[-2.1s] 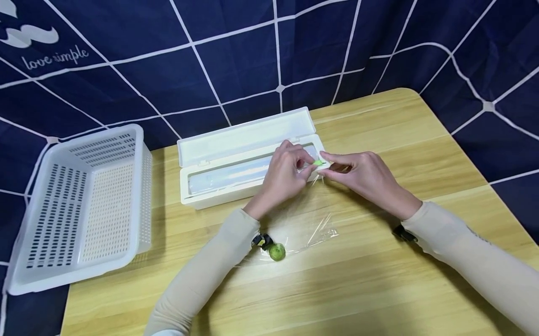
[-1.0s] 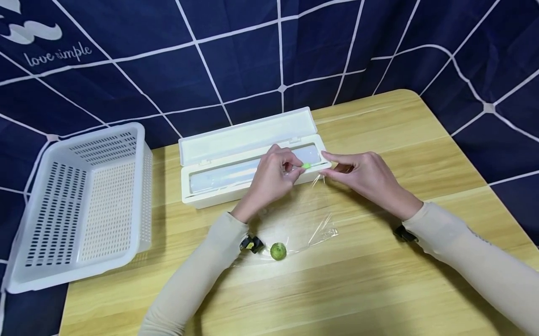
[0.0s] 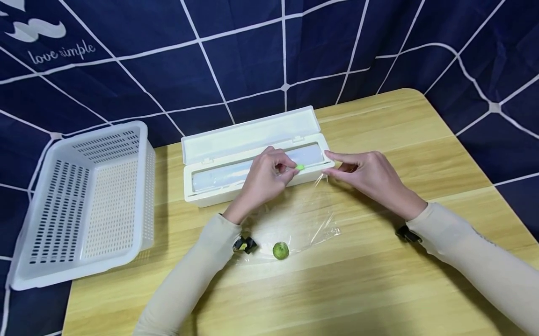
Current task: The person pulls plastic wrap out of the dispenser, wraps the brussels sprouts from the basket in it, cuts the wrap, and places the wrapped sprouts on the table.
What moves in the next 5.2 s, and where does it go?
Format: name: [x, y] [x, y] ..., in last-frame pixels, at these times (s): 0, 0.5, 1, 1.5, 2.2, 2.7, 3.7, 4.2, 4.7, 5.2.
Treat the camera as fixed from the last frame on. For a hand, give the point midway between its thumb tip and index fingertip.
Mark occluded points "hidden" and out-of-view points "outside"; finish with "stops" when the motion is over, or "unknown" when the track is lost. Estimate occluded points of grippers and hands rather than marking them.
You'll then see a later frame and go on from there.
small green cutter slider: [300, 167] [296, 168] [287, 171] [283, 171] [273, 173] [269, 174] [263, 176] [259, 177] [258, 177] [254, 179]
left hand: [305, 170] [301, 170] [293, 173] [289, 174] [278, 178] [274, 179] [268, 181] [265, 182] [263, 182] [259, 183]

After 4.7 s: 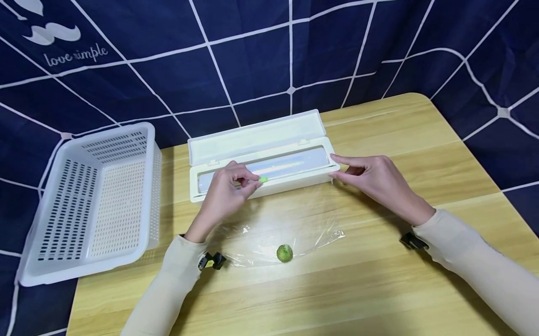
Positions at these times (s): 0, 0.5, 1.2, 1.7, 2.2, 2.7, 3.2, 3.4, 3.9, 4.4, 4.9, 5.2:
small green cutter slider: [263, 179] [259, 180] [254, 181] [250, 182] [244, 183] [238, 185] [230, 187] [228, 187] [227, 187] [225, 187] [219, 189] [215, 190]
left hand: [268, 184] [264, 185] [259, 186] [255, 188] [249, 189] [243, 190] [235, 191] [232, 192] [231, 193] [229, 193] [222, 194] [218, 195]

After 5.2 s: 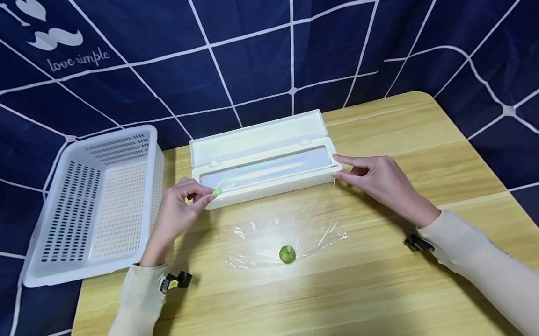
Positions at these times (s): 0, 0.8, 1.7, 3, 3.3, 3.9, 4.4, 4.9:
small green cutter slider: [217, 191] [214, 192] [209, 194] [206, 195] [199, 197] stops
left hand: [220, 196] [216, 198] [211, 198] [207, 200] [201, 201] [202, 201] [199, 201] [220, 221]

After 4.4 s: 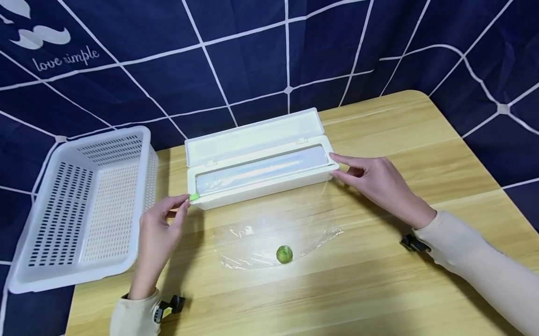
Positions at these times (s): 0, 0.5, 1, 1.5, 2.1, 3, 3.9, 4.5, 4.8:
left hand: [194, 202] [215, 222] [242, 249] [272, 256] [286, 263] [288, 258] [288, 255] stops
right hand: [342, 166] [343, 170] [345, 180] [314, 234] [299, 253] [291, 254] stops

